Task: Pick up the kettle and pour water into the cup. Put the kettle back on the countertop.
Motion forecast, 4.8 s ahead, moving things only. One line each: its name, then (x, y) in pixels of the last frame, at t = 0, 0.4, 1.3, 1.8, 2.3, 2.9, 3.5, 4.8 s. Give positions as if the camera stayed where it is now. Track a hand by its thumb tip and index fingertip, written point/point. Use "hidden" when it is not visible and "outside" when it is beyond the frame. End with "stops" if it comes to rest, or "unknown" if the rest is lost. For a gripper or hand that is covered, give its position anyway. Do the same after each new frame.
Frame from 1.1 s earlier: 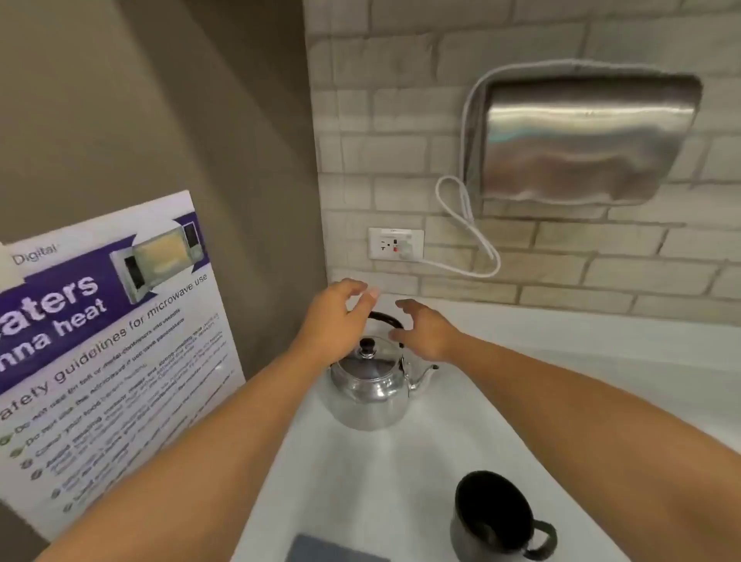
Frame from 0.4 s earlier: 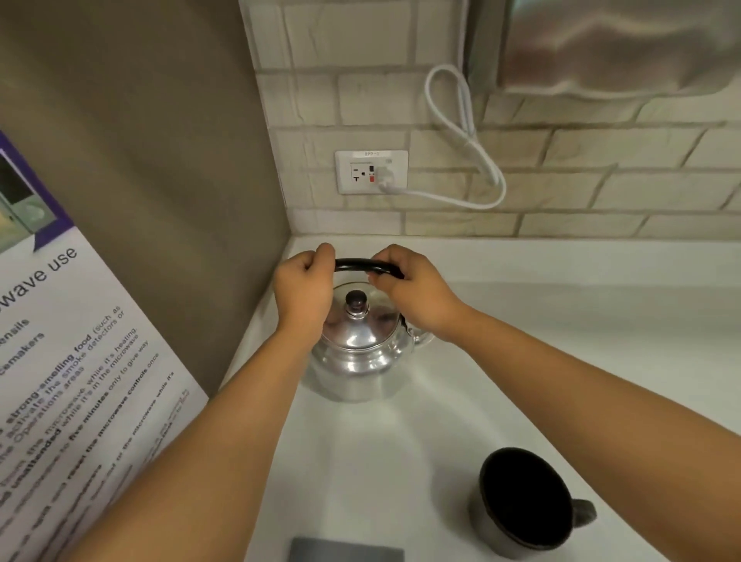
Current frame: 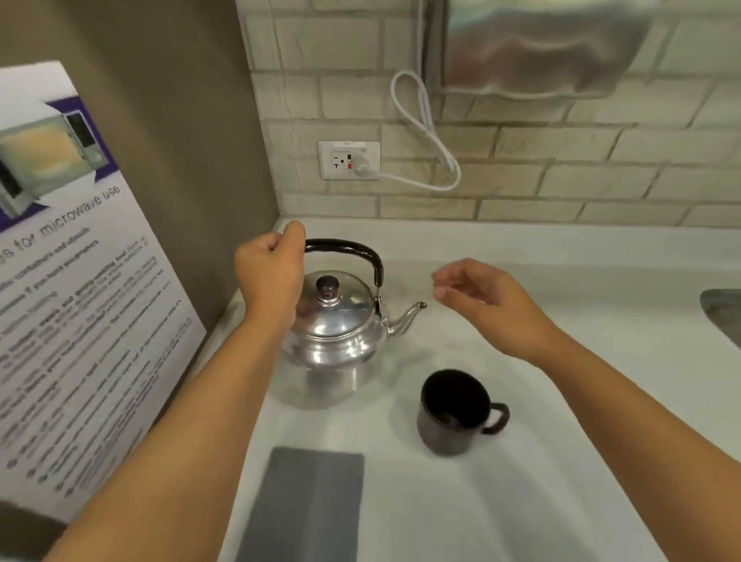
silver kettle with black handle: (330, 334) (325, 398) (350, 381) (347, 374) (343, 365) (349, 373) (347, 373) (327, 307)
left hand: (297, 232)/(287, 268) (289, 271)/(283, 317) (368, 262)/(349, 291) (380, 249)/(360, 280) (385, 243)/(366, 271) (371, 252)/(354, 285) (321, 246)/(301, 275) (301, 233)/(293, 253)
right hand: (434, 290)/(431, 283) (493, 377)/(494, 414) (490, 376)/(498, 412) (489, 375)/(499, 412) (490, 374)/(496, 412) (490, 376)/(498, 412) (488, 376)/(492, 412) (342, 238)/(343, 243)

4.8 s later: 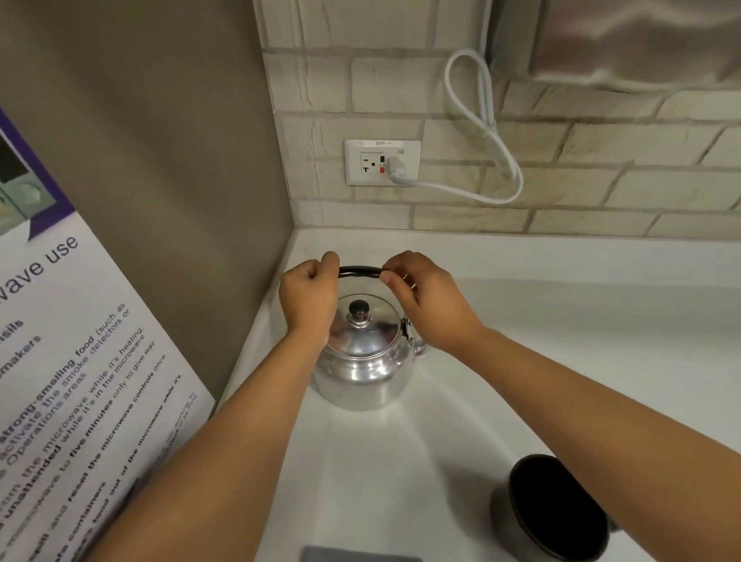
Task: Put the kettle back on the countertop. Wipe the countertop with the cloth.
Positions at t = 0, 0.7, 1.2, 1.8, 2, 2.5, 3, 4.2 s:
gray cloth: (359, 556) (359, 556) (359, 556) outside (368, 450) outside outside outside
left hand: (329, 259)/(320, 286) (341, 267)/(330, 298) (356, 286)/(341, 302) outside/(379, 525) (420, 473)/(393, 425) outside outside outside/(462, 550)
right hand: (386, 271)/(384, 274) (388, 282)/(382, 288) (420, 291)/(414, 285) outside outside outside outside outside

